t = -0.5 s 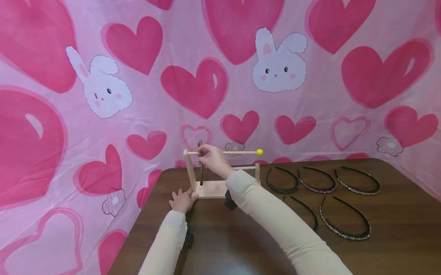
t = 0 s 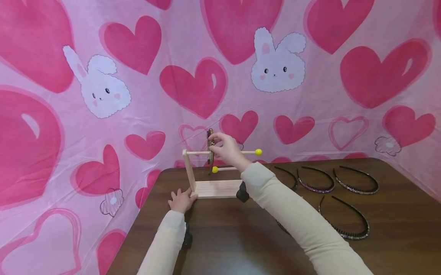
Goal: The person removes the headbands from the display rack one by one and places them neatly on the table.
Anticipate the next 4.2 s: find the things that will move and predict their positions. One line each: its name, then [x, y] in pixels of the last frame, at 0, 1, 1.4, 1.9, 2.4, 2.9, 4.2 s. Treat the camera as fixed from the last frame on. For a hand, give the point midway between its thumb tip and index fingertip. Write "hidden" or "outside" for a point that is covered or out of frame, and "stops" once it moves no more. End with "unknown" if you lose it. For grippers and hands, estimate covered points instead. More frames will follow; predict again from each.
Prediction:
brown toothed headband: [210, 144] [236, 136] [250, 132] [269, 131] [295, 132] [320, 136] hidden
right hand: [208, 144] [239, 130] [255, 126] [277, 124] [304, 125] [331, 132] unknown

